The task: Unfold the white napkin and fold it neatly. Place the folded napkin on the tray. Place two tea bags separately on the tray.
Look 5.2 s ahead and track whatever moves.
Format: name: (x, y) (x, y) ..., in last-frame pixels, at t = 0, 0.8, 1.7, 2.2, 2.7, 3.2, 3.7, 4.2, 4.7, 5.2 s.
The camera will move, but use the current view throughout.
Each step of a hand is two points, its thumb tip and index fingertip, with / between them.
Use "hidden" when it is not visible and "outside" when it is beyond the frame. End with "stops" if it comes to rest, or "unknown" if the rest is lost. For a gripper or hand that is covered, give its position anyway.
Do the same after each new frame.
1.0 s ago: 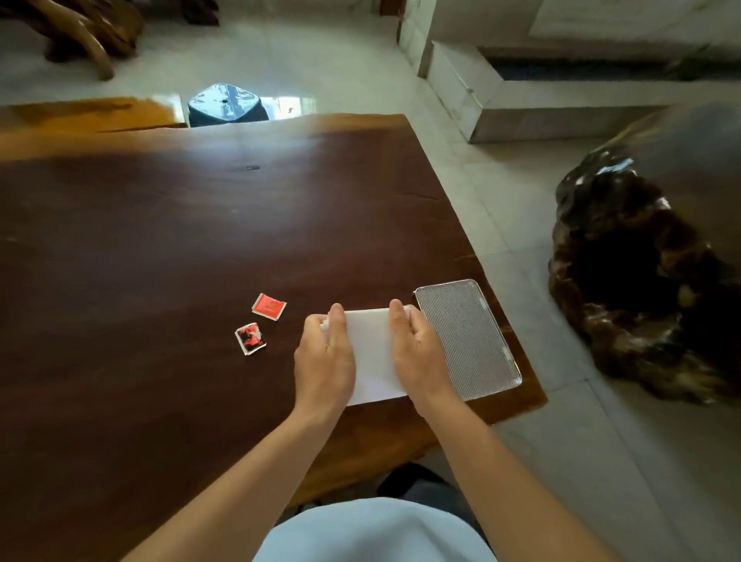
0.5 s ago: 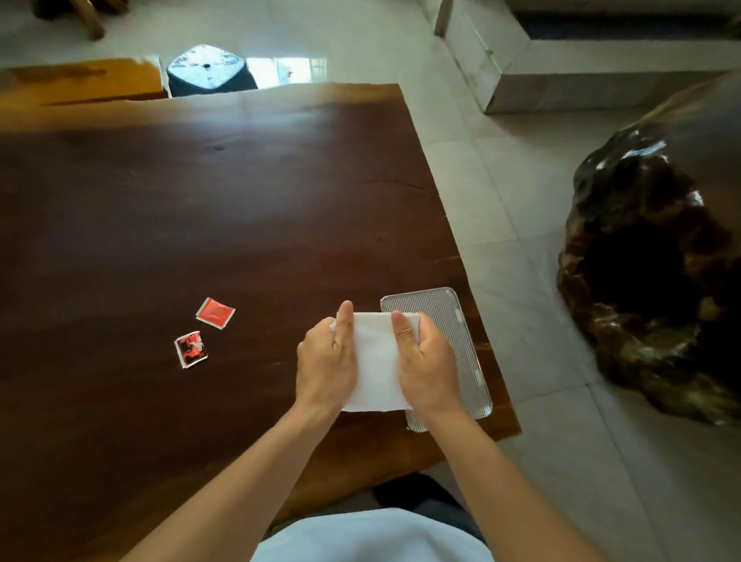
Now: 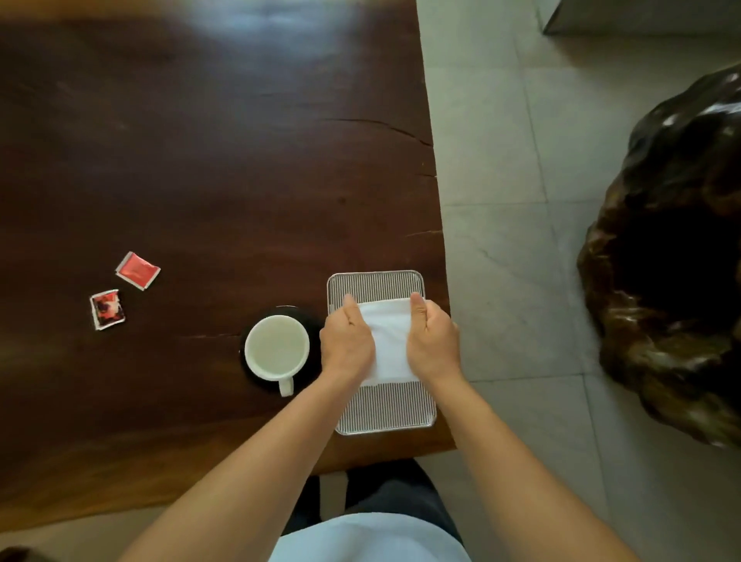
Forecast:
white folded napkin: (388, 342) (382, 309) stops
red and black tea bag: (106, 309) (106, 309) (106, 309) (106, 309) (114, 329) (82, 325) (174, 415) (232, 384) (327, 416) (358, 435)
red and black tea bag: (138, 270) (138, 270) (138, 270) (138, 270) (138, 290) (103, 331) (213, 406) (347, 366) (337, 414) (410, 413)
left hand: (344, 292)/(364, 322) (368, 328)/(353, 286) (244, 320)/(254, 305) (78, 326)/(89, 305) (103, 332)/(109, 320) (84, 365)/(95, 332) (202, 431)/(224, 402) (221, 381)/(250, 372) (321, 390)/(349, 389) (348, 405)/(364, 406)
right hand: (417, 292)/(407, 321) (400, 329)/(404, 310) (279, 296)/(274, 283) (116, 293)/(120, 270) (139, 295)/(135, 283) (81, 338)/(94, 336) (161, 415)/(187, 390) (333, 366)/(327, 345) (331, 403)/(307, 387) (397, 422)/(403, 379)

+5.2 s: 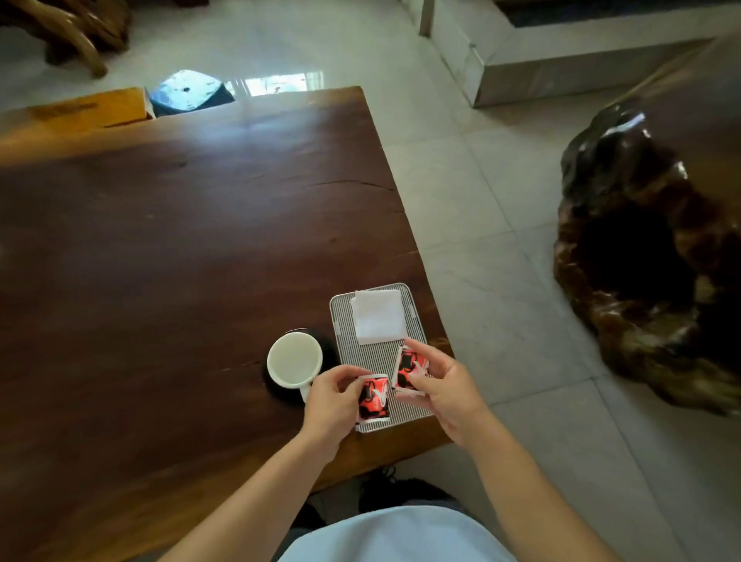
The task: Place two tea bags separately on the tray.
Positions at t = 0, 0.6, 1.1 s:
red and black tea bag: (373, 399) (376, 373) (381, 374)
left hand: (361, 376)/(373, 373) (373, 370)/(370, 356) (386, 390)/(379, 359)
right hand: (403, 378)/(400, 342) (417, 377)/(398, 339) (414, 374)/(408, 364)

